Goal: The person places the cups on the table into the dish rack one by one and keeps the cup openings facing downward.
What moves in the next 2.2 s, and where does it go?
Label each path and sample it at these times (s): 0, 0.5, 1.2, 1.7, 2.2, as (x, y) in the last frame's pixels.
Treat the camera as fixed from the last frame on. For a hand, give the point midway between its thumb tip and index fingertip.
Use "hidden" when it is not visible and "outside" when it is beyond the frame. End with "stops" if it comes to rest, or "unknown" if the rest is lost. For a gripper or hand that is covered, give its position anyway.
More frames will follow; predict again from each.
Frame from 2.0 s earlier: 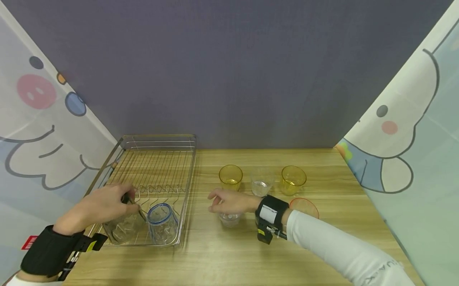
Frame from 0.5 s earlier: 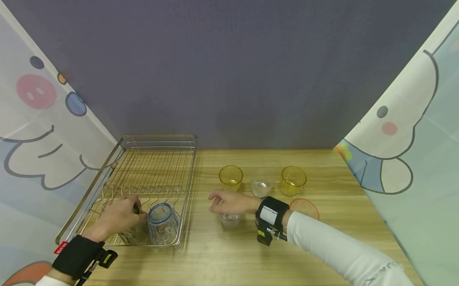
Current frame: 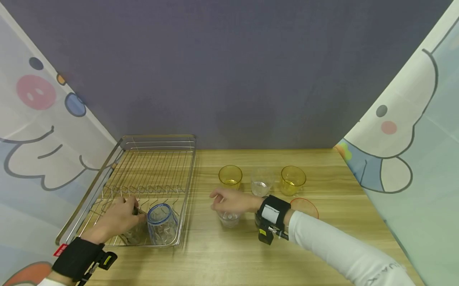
left hand: (137, 215) (139, 213) (136, 192) (151, 170) unknown
right hand: (208, 207) (214, 201) (232, 181) (259, 160) unknown

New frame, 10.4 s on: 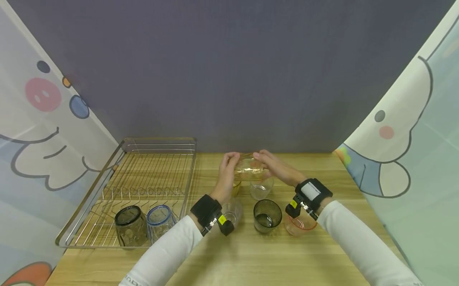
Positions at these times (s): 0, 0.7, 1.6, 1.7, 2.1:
yellow translucent cup: (250, 168) (239, 165) (224, 160) (223, 160) hidden
left hand: (239, 155) (229, 154) (214, 150) (212, 149) unknown
right hand: (254, 156) (257, 155) (282, 150) (282, 151) unknown

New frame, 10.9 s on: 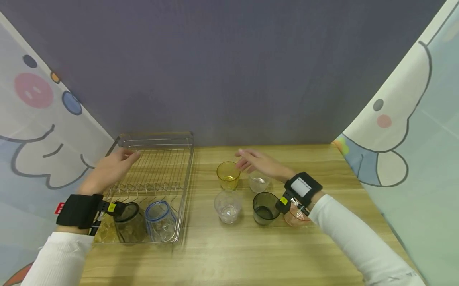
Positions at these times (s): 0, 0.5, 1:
left hand: (130, 152) (139, 137) (156, 138)
right hand: (237, 154) (259, 145) (269, 153)

